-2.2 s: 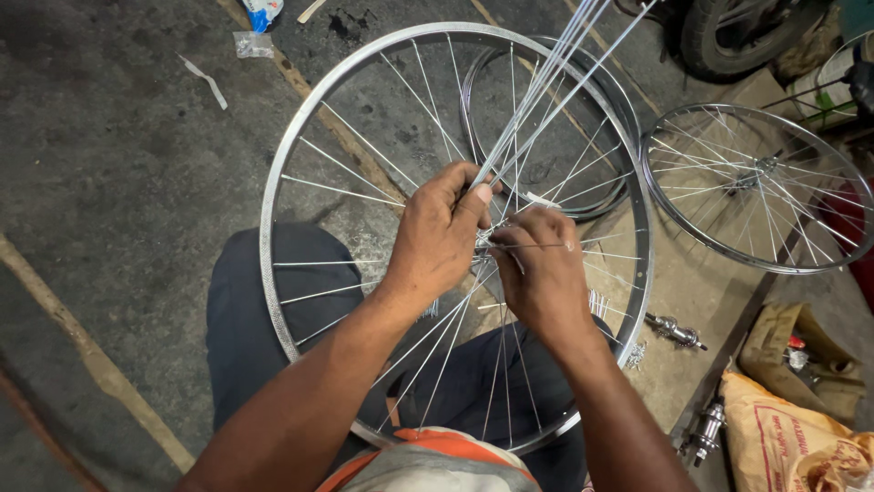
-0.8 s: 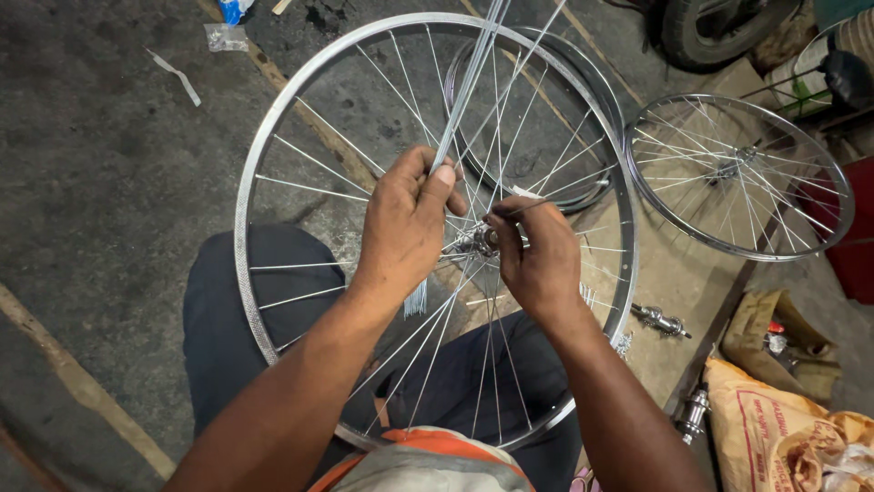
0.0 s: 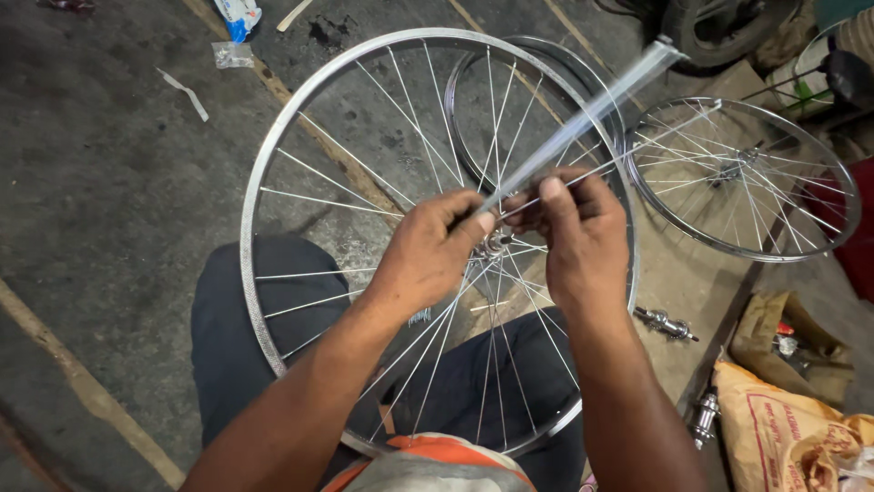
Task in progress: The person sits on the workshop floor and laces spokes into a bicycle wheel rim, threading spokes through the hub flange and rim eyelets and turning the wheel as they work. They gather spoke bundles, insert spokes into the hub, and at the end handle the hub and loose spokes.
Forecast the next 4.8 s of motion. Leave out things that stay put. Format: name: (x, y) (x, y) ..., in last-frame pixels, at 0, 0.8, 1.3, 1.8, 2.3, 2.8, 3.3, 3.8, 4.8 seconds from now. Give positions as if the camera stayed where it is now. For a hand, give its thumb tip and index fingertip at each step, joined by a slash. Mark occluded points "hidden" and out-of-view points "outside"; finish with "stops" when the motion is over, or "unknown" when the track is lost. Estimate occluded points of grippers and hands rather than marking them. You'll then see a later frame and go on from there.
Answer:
silver bicycle wheel, partly laced: (441, 246) (437, 244) (437, 245) (444, 248) (481, 238) (509, 268) (513, 270) (505, 272) (510, 263)
bundle of silver spokes: (574, 130) (484, 96) (497, 89) (556, 117) (579, 143) (635, 275) (580, 224) (556, 211) (522, 191)
single silver spoke: (612, 161) (525, 204) hidden hidden hidden hidden hidden hidden hidden
single silver spoke: hidden hidden hidden (615, 155) (681, 207) (697, 450) (668, 471) (640, 466) hidden
left hand: (485, 207)/(486, 207) (448, 186)/(465, 180) (454, 185)/(469, 180) (470, 209)/(470, 199) (499, 218)/(497, 210) (493, 354)/(497, 333) (482, 337)/(489, 313) (472, 332)/(478, 311) (456, 303)/(461, 283)
right hand: (552, 183)/(545, 176) (512, 201)/(514, 196) (498, 216)/(497, 202) (569, 185)/(549, 193) (637, 221)/(616, 218) outside/(764, 484) (633, 423)/(670, 424) (590, 397)/(614, 396) (553, 345)/(604, 279)

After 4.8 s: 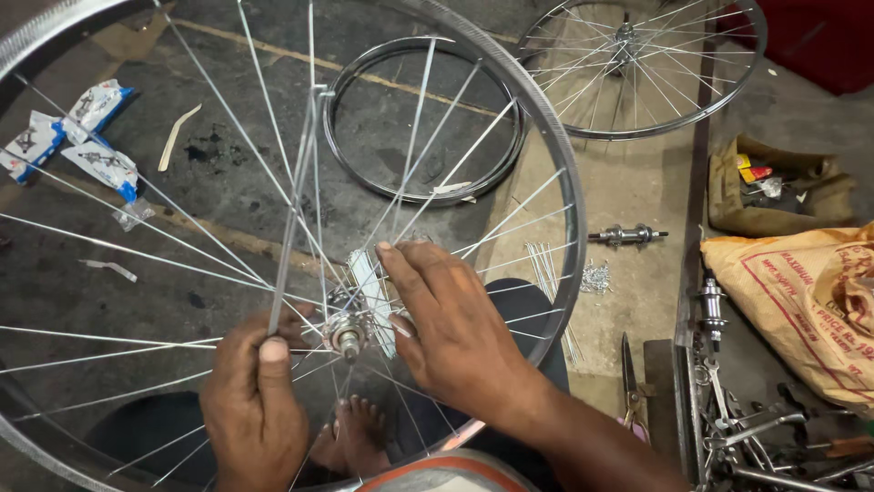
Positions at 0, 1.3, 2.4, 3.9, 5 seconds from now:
silver bicycle wheel, partly laced: (307, 280) (287, 284) (297, 280) (290, 291) (223, 286)
bundle of silver spokes: (296, 212) (365, 259) (271, 205) (351, 179) hidden
left hand: (276, 339)/(291, 316) (262, 350)/(271, 346) (252, 304)/(263, 320) (268, 353)/(257, 328) (258, 383)/(189, 319)
right hand: (398, 327)/(385, 251) (340, 290)/(338, 303) (387, 340)/(392, 325) (311, 243)/(303, 253) (565, 191)/(499, 179)

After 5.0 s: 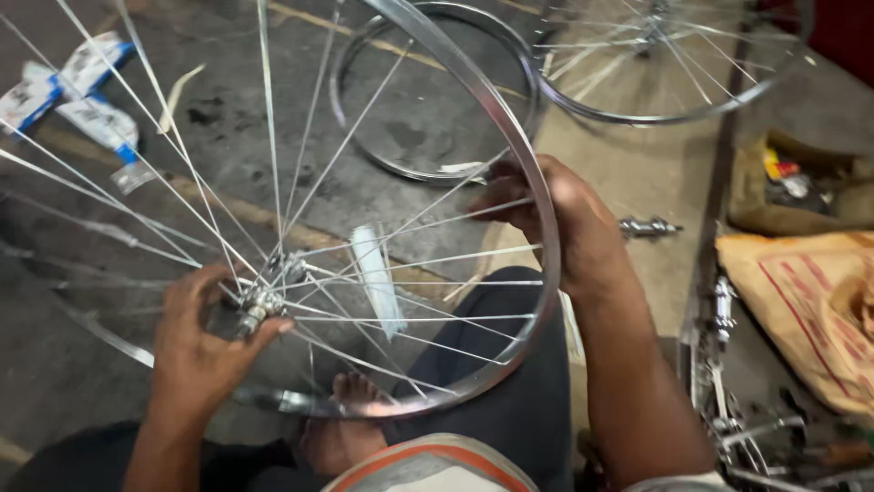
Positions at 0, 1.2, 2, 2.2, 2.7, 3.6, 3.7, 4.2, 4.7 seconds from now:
silver bicycle wheel, partly laced: (266, 239) (183, 279) (169, 286) (178, 311) (169, 302) (184, 310) (185, 310) (190, 318) (183, 337)
left hand: (286, 325)/(231, 268) (180, 377)/(108, 319) (125, 350)/(74, 285) (84, 301)/(43, 258) (50, 279)/(33, 229) (39, 254)/(110, 255) (33, 258)/(106, 244) (56, 275)/(83, 231) (14, 258)/(21, 227)
right hand: (552, 176)/(499, 162) (282, 308)/(288, 274) (218, 199)/(216, 207) (247, 244)/(275, 200) (278, 308)/(278, 295) (195, 287)/(173, 249) (200, 284)/(189, 262) (199, 269)/(189, 257) (182, 288)/(164, 260)

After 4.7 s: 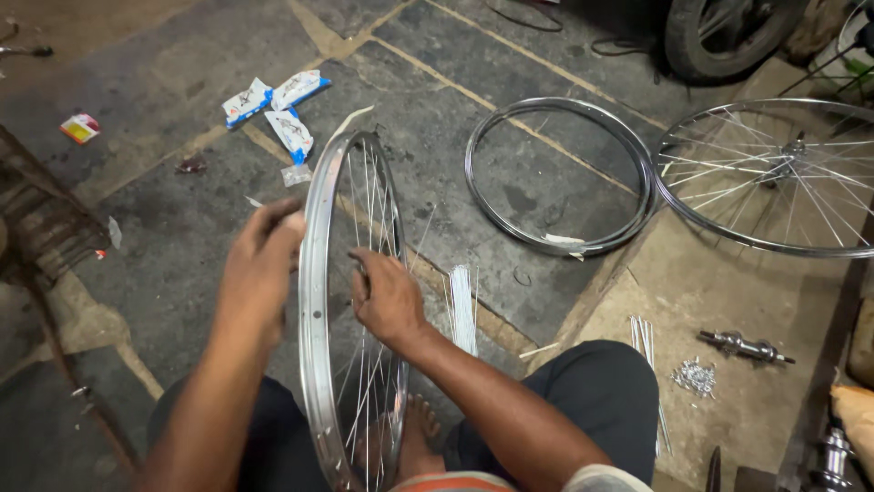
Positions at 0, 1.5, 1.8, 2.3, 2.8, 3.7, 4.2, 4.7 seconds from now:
silver bicycle wheel, partly laced: (355, 312) (337, 289) (346, 298) (358, 296) (391, 297) (391, 311) (392, 299) (393, 298)
left hand: (299, 216)/(298, 196) (291, 230)/(309, 222) (404, 378)/(418, 377) (395, 358)/(406, 347) (390, 287)/(387, 263) (395, 280)/(397, 256) (392, 260)/(414, 238) (393, 252)/(419, 238)
right hand: (356, 273)/(355, 248) (347, 228)/(362, 193) (571, 300)/(571, 282) (684, 410)/(684, 409) (543, 261)/(544, 251) (386, 270)/(390, 266) (390, 267)/(393, 255) (389, 266)/(394, 252)

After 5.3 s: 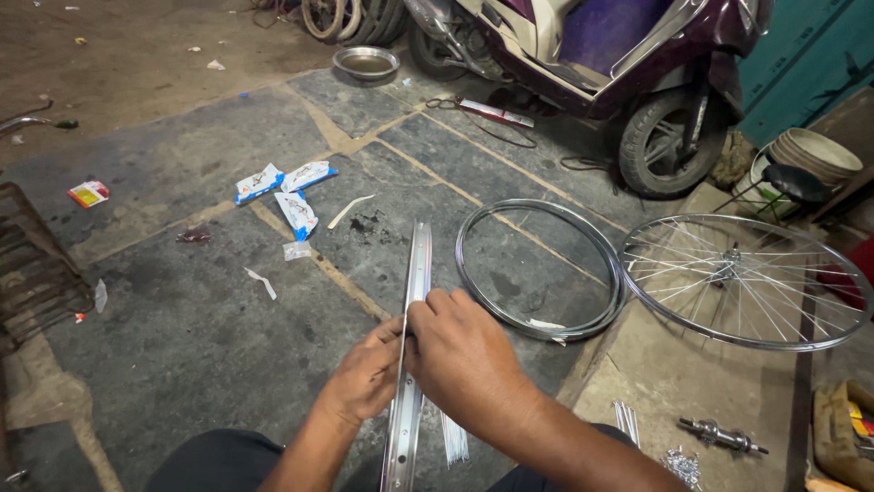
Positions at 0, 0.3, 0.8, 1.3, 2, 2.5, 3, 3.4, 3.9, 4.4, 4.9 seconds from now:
silver bicycle wheel, partly laced: (408, 369) (409, 366) (411, 370) (384, 376) (373, 376) (374, 376) (348, 374) (362, 371) (415, 372) (415, 385) (415, 383)
left hand: (406, 338)/(424, 322) (403, 339)/(421, 321) (404, 338)/(421, 338) (379, 356)/(390, 347) (363, 450)/(349, 412) (333, 356)/(350, 342) (385, 464)/(399, 478) (391, 452)/(410, 454) (416, 375)/(417, 348) (427, 370)/(428, 341) (429, 367)/(430, 342)
right hand: (410, 348)/(419, 332) (409, 352)/(416, 333) (432, 380)/(432, 369) (427, 394)/(420, 380) (378, 338)/(380, 346) (404, 391)/(407, 370) outside outside (545, 342)/(535, 323) (430, 336)/(438, 326) (425, 342)/(436, 330)

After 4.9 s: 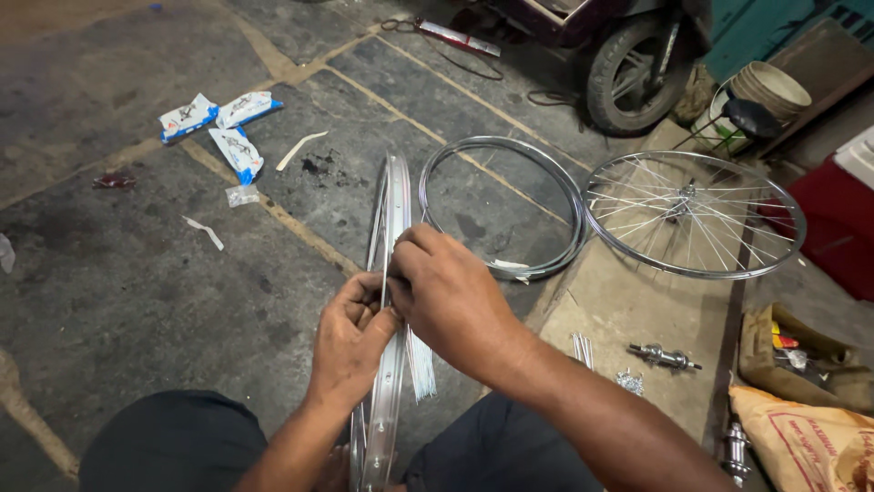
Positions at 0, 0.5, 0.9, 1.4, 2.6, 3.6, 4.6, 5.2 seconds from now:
silver bicycle wheel, partly laced: (384, 328) (382, 324) (371, 322) (366, 319) (365, 317) (335, 325) (348, 316) (331, 326)
left hand: (397, 311)/(397, 287) (386, 309)/(388, 285) (359, 293)/(374, 275) (358, 289)/(380, 265) (354, 287)/(376, 282) (319, 309)/(338, 288) (366, 412)/(339, 369) (314, 288)/(331, 274)
right hand: (392, 287)/(404, 275) (390, 296)/(392, 278) (377, 314)/(372, 288) (362, 298)/(369, 285) (409, 269)/(416, 264) (371, 288)/(380, 285) (348, 270)/(349, 257) (375, 278)/(383, 276)

